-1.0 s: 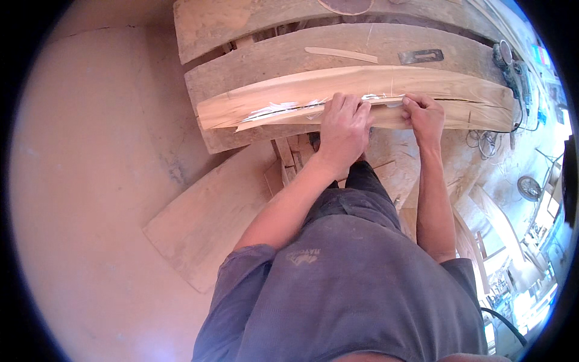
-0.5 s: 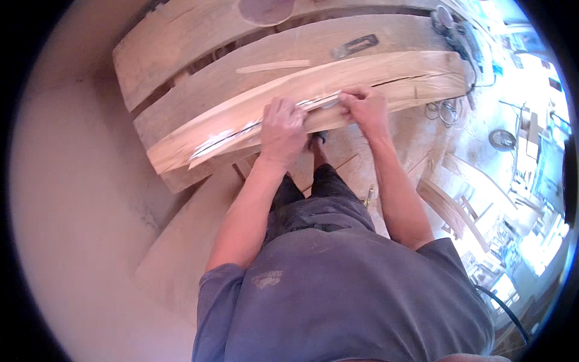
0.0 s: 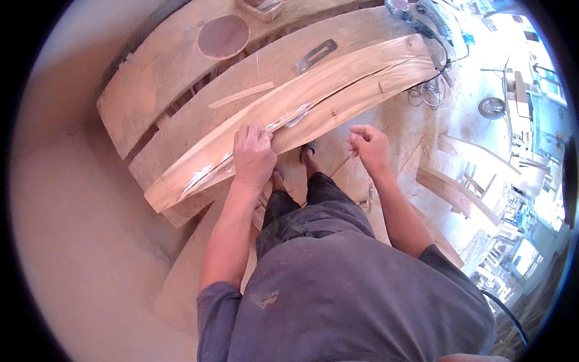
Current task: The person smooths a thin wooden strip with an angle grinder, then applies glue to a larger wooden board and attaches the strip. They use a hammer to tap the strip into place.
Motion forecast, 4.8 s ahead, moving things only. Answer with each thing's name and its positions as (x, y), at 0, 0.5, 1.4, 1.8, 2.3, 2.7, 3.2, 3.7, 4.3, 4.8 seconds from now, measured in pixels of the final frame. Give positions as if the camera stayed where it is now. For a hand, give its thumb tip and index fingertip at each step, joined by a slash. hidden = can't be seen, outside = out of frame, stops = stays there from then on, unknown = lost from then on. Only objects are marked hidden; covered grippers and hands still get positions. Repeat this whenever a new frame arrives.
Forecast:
thin wooden strip: (239, 156) (242, 147) (247, 146) (248, 147) (251, 143) (250, 142) (246, 145) (241, 149) (239, 155) (237, 151)
wooden-handled hammer: hidden hidden hidden (429, 63) (425, 57) (402, 72) (338, 120) (329, 124) (322, 124) (312, 130)
left hand: (269, 139)/(268, 137) (274, 126)/(271, 129) (253, 150)/(253, 143) (255, 152)/(254, 145) (258, 148)/(260, 136) (259, 143)/(260, 136) (273, 131)/(270, 130) (271, 136)/(269, 131) (273, 136)/(270, 134) (246, 148)/(241, 146)
right hand: (353, 137)/(350, 130) (383, 178)/(380, 172) (429, 77)/(429, 71) (432, 67)/(435, 57) (428, 62)/(426, 55) unknown

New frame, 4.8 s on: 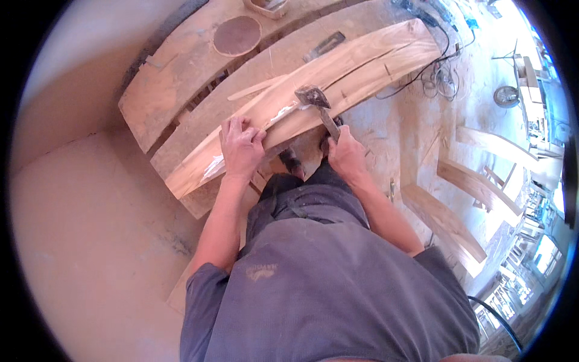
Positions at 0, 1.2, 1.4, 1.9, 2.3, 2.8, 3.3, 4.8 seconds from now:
thin wooden strip: (253, 137) (253, 138) (252, 140) (257, 135) (259, 134) (244, 144) (249, 145) (244, 148)
wooden-handled hammer: (325, 116) (321, 118) (318, 128) (343, 112) (357, 118) (300, 131) (307, 151) (257, 167)
left hand: (262, 134)/(258, 132) (255, 137)/(250, 135) (251, 139)/(247, 137) (252, 139)/(249, 138) (251, 140)/(249, 138) (238, 151)/(234, 152) (241, 153)/(237, 155) (204, 180)/(182, 161)
right hand: (330, 140)/(340, 134) (321, 149)/(330, 141) (315, 150)/(324, 143) (333, 137)/(344, 132) (336, 136)/(347, 130) (311, 157)/(317, 147) (299, 169)/(306, 161) (271, 188)/(276, 179)

